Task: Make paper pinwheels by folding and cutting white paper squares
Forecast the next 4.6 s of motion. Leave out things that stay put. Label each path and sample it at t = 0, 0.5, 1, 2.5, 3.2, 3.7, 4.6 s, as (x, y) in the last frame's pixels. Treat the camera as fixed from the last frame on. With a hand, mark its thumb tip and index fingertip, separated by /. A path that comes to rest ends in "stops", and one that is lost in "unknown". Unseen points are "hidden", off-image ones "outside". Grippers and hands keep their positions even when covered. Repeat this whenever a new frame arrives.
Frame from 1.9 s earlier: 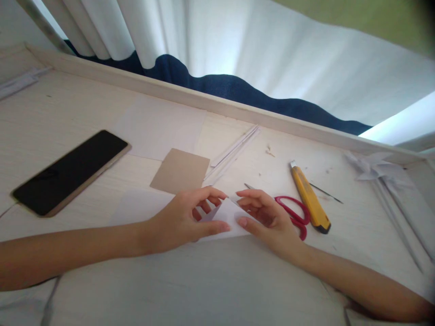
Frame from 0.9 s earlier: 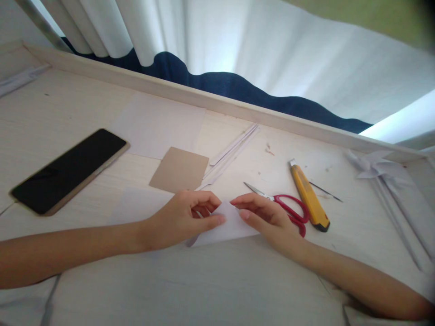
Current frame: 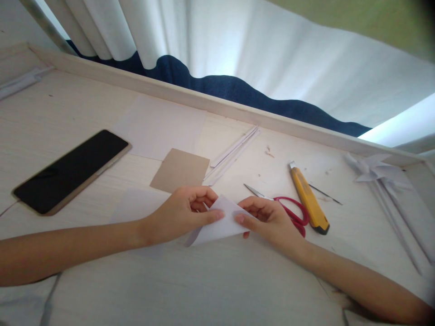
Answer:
folded white paper triangle: (224, 223) (225, 222) (225, 224) (222, 220) (226, 236) (232, 216) (222, 225)
left hand: (225, 215)/(219, 212) (225, 217)/(223, 212) (225, 218)/(225, 213) (221, 196)/(233, 226) (225, 218)/(231, 213) (228, 206)/(222, 180) (229, 216)/(226, 223)
right hand: (235, 220)/(234, 217) (235, 220)/(235, 217) (235, 219)/(235, 217) (252, 220)/(239, 195) (250, 210)/(238, 201) (250, 202)/(246, 194) (235, 228)/(232, 218)

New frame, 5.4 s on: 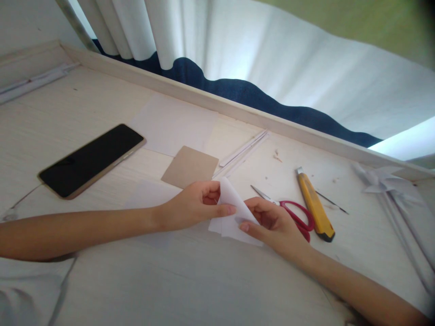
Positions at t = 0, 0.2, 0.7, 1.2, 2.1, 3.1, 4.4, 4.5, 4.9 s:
folded white paper triangle: (232, 217) (232, 219) (233, 227) (235, 227) (235, 240) (237, 259) (231, 231) stops
left hand: (238, 210)/(235, 205) (238, 211)/(237, 212) (238, 215)/(228, 233) (238, 216)/(232, 233) (239, 224)/(227, 234) (242, 242)/(220, 253) (239, 213)/(240, 208) stops
right hand: (240, 227)/(238, 214) (239, 230)/(236, 217) (235, 238)/(235, 225) (234, 240)/(232, 229) (241, 226)/(238, 222) (237, 225)/(239, 228) (234, 237)/(235, 232) (234, 238)/(234, 232) (232, 242)/(238, 235)

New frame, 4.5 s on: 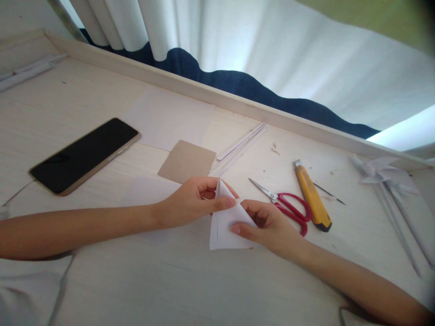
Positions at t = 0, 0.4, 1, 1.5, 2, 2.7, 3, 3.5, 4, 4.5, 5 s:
folded white paper triangle: (228, 223) (228, 224) (228, 222) (238, 205) (233, 190) (232, 197) (232, 197) (229, 260) (228, 257) (228, 258) (232, 264)
left hand: (236, 204)/(236, 201) (236, 203)/(237, 203) (235, 202)/(237, 201) (237, 217)/(234, 215) (233, 192)/(234, 197) (227, 182)/(229, 180) (228, 184)/(229, 185) (239, 239)/(241, 250) (240, 237)/(238, 248) (237, 238)/(239, 247) (238, 242)/(236, 254)
right hand: (231, 229)/(232, 225) (230, 233)/(235, 227) (231, 233)/(234, 226) (236, 219)/(241, 209) (246, 201)/(240, 205) (240, 209)/(244, 209) (239, 211)/(244, 213) (241, 223)/(238, 222) (242, 224)/(246, 226) (246, 216)/(244, 226) (244, 217)/(244, 227)

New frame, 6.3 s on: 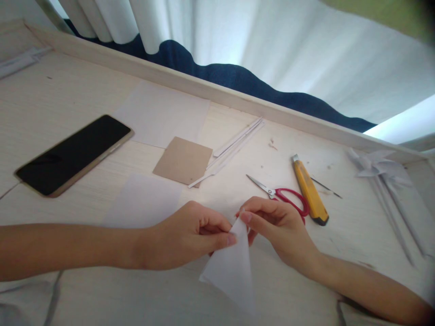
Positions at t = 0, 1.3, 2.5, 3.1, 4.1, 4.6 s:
folded white paper triangle: (232, 268) (230, 268) (230, 254) (231, 249) (228, 224) (228, 211)
left hand: (236, 240)/(233, 258) (238, 241)/(241, 250) (235, 230)/(241, 239) (233, 220)/(234, 226) (231, 202)/(228, 208) (229, 188)/(225, 192)
right hand: (240, 216)/(240, 222) (243, 209)/(247, 216) (234, 215)/(242, 223) (233, 216)/(244, 231) (233, 221)/(250, 233) (238, 211)/(252, 224)

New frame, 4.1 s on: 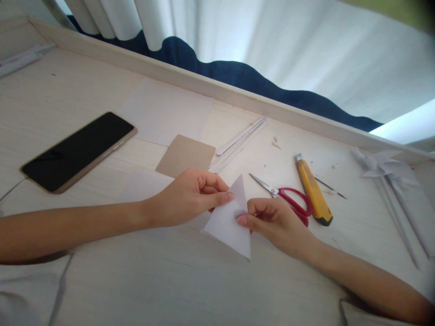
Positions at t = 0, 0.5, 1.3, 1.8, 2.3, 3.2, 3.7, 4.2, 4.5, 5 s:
folded white paper triangle: (232, 222) (231, 209) (229, 188) (251, 195) (237, 227) (230, 168) (225, 163) (226, 161) (227, 167) (228, 172)
red-handled scissors: (282, 197) (282, 197) (282, 197) (282, 197) (282, 197) (281, 200) (304, 203) (321, 229) (317, 230) (317, 231)
left hand: (235, 200)/(232, 206) (233, 186)/(229, 190) (228, 169)/(220, 174) (201, 106)/(217, 147) (259, 249)/(245, 260) (251, 166)/(260, 179) (257, 170)/(257, 182) (257, 173)/(258, 180) (259, 182)/(260, 185) (260, 186)/(261, 189)
right hand: (237, 220)/(253, 232) (241, 210)/(256, 223) (256, 201)/(261, 212) (288, 196)/(305, 212) (271, 197)/(281, 198) (288, 206)/(292, 208) (325, 233)/(275, 194) (352, 254)/(283, 224) (330, 231)/(280, 223) (343, 236)/(283, 225)

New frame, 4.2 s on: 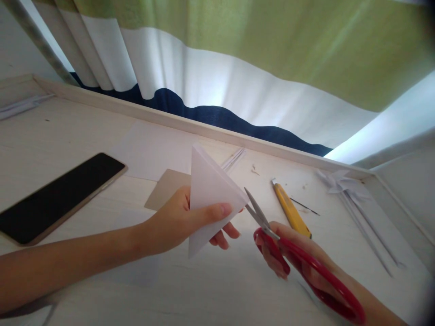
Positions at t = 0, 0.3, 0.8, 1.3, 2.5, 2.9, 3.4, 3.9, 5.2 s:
folded white paper triangle: (211, 199) (212, 204) (213, 209) (213, 210) (213, 211) (213, 212) stops
red-handled scissors: (289, 253) (288, 254) (288, 255) (287, 259) (285, 261) stops
left hand: (235, 209)/(238, 214) (238, 216)/(240, 217) (239, 219)/(241, 222) (239, 220)/(244, 227) (239, 223)/(244, 229) (239, 224)/(244, 231) (239, 224)/(244, 229) (241, 224)/(241, 240) (239, 227)/(242, 229)
right hand: (307, 273)/(263, 252) (294, 254)/(262, 251) (302, 257)/(264, 253) (277, 244)/(263, 256) (291, 271)/(257, 259) (282, 265)/(258, 262) (300, 263)/(258, 263) (301, 268)/(255, 263) (302, 272)/(262, 266)

